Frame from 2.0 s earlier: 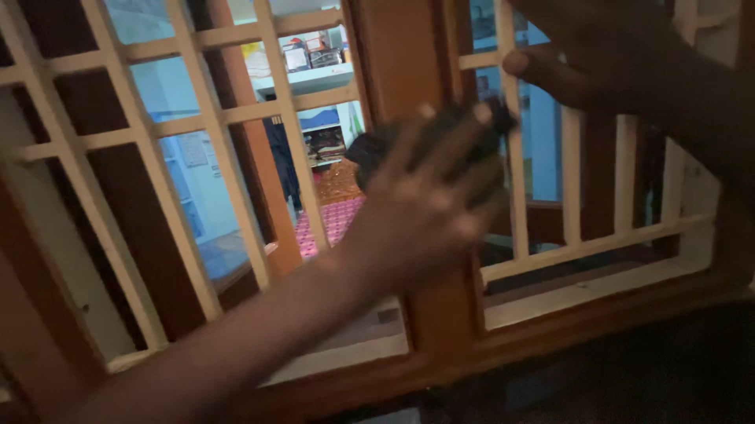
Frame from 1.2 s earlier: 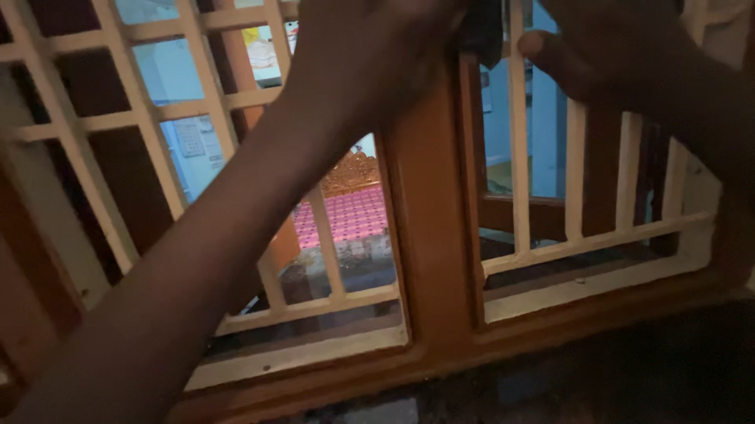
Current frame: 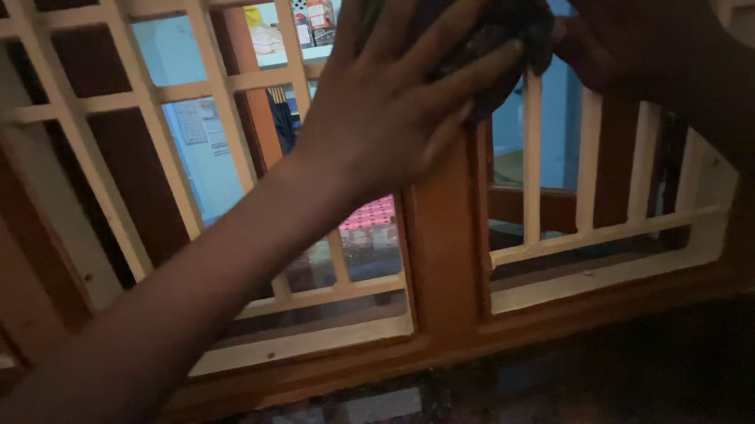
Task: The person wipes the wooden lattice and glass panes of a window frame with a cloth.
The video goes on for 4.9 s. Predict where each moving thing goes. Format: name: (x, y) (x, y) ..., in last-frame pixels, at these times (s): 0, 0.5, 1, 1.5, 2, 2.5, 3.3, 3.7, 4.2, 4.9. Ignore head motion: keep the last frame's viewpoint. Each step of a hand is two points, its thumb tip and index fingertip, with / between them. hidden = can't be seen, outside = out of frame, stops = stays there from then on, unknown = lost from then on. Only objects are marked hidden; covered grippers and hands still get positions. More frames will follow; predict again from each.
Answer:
dark cleaning cloth: (478, 41) (455, 151) (456, 103) (439, 100) (409, 220) (423, 166) (411, 219) (414, 253) (435, 196) (442, 187)
left hand: (475, 120)/(516, 58) (464, 233)/(521, 184) (489, 194)/(527, 137) (412, 91)/(455, 91) (377, 52)/(399, 33) (374, 53)/outside (376, 51)/(396, 39) (382, 59)/(400, 42) (382, 72)/(403, 54) (388, 75)/(378, 86)
right hand: (544, 41)/(545, 10) (541, 47)/outside (525, 120)/(484, 39) (495, 133)/(455, 85) (455, 234)/(388, 224) (440, 163)/(377, 109) (439, 197)/(364, 191) (442, 270)/(374, 243) (453, 185)/(398, 173) (455, 175)/(403, 150)

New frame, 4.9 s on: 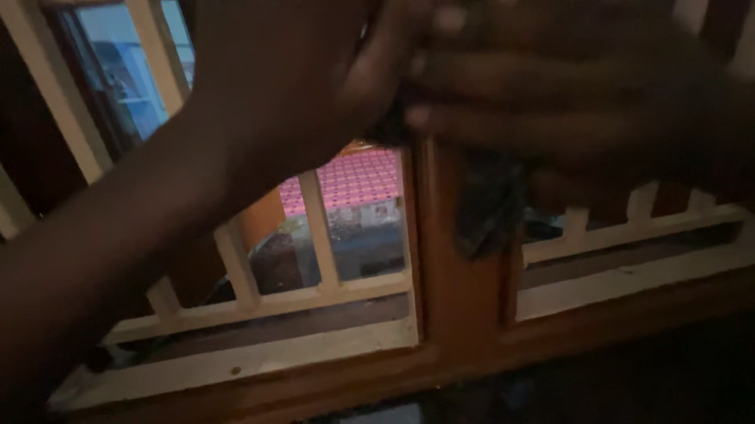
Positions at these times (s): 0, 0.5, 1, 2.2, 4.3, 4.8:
dark cleaning cloth: (472, 171) (381, 268) (481, 170) hidden hidden outside
left hand: (414, 3)/(393, 26) (409, 10)/(390, 40) (449, 19)/outside unknown
right hand: (486, 155)/(425, 119) (450, 331)/(393, 303) (491, 146)/(448, 101) outside outside (574, 18)/outside

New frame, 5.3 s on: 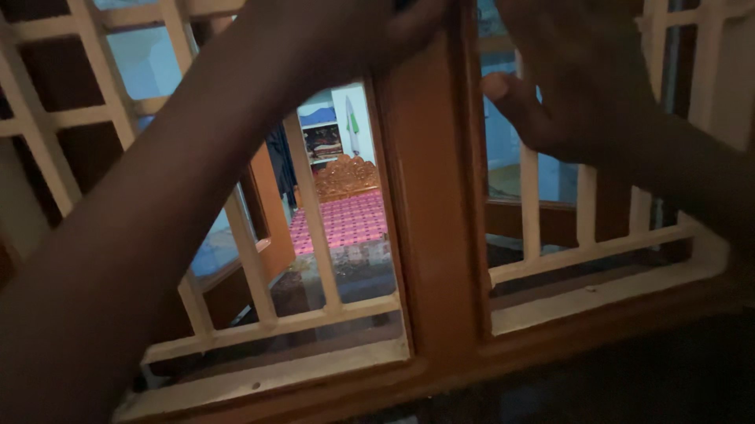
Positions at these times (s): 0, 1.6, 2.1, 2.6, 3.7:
dark cleaning cloth: hidden hidden hidden (458, 36) (451, 10)

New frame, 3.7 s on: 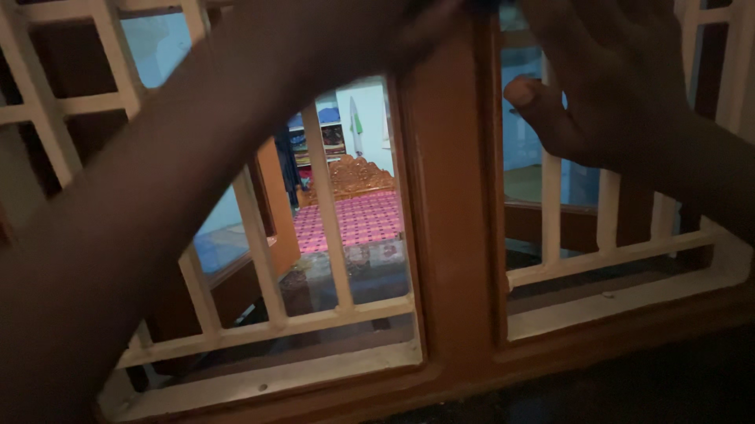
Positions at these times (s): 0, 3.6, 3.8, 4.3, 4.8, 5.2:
dark cleaning cloth: (478, 6) (430, 26) (427, 9) (418, 61) (417, 22) (397, 60)
left hand: (450, 16)/(430, 17) outside outside outside/(362, 9) outside/(362, 21) (347, 7)/(354, 10)
right hand: (509, 95)/outside (483, 47)/outside outside (466, 38)/outside (434, 3)/(448, 5) (452, 71)/(408, 1)

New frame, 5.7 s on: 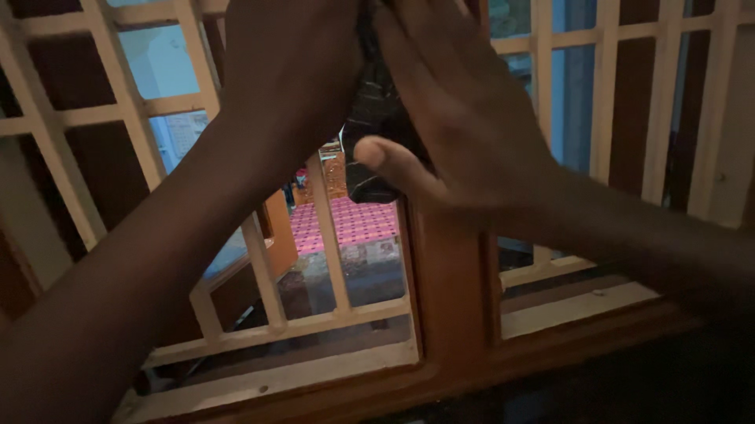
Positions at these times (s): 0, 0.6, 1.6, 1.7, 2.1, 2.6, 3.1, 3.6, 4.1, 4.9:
dark cleaning cloth: (377, 118) (403, 47) (405, 20) (405, 17) (406, 52) (404, 62) (413, 42) (413, 34) (404, 49) (462, 21)
left hand: (347, 6)/outside (325, 14)/outside (348, 6)/(355, 14) (343, 13)/(352, 14) (351, 8)/(360, 16) (358, 3)/(359, 10) outside (348, 1)/(357, 13) (347, 8)/(350, 22) (347, 1)/(363, 3)
right hand: (405, 79)/(403, 59) (425, 38)/outside unknown

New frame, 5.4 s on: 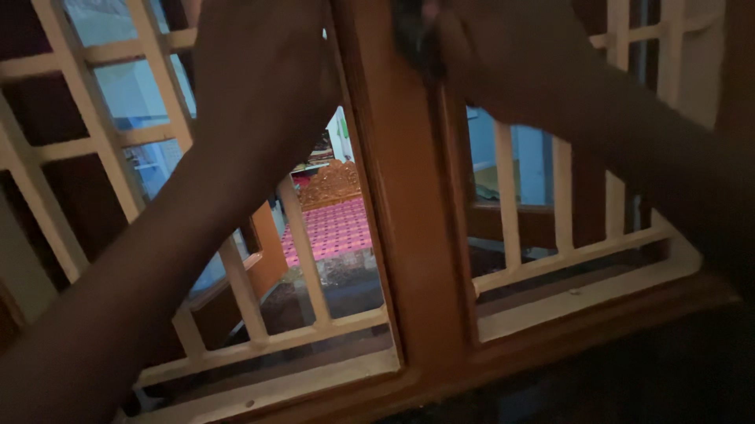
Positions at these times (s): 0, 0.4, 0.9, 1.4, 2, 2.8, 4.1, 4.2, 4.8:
dark cleaning cloth: (418, 35) (417, 80) (410, 35) (409, 9) (378, 30) (385, 44) (385, 68) (381, 75) (386, 69)
left hand: (311, 29)/(323, 15) (311, 40)/outside (309, 31)/outside (302, 38)/outside (304, 37)/outside (308, 30)/outside (324, 27)/(327, 20) (320, 29)/(327, 14) (305, 34)/(321, 39)
right hand: (432, 54)/(439, 23) (442, 127)/(420, 24) (427, 53)/outside outside (391, 63)/outside (391, 50)/outside (389, 77)/(390, 13) (387, 91)/(384, 14) (388, 72)/(395, 21)

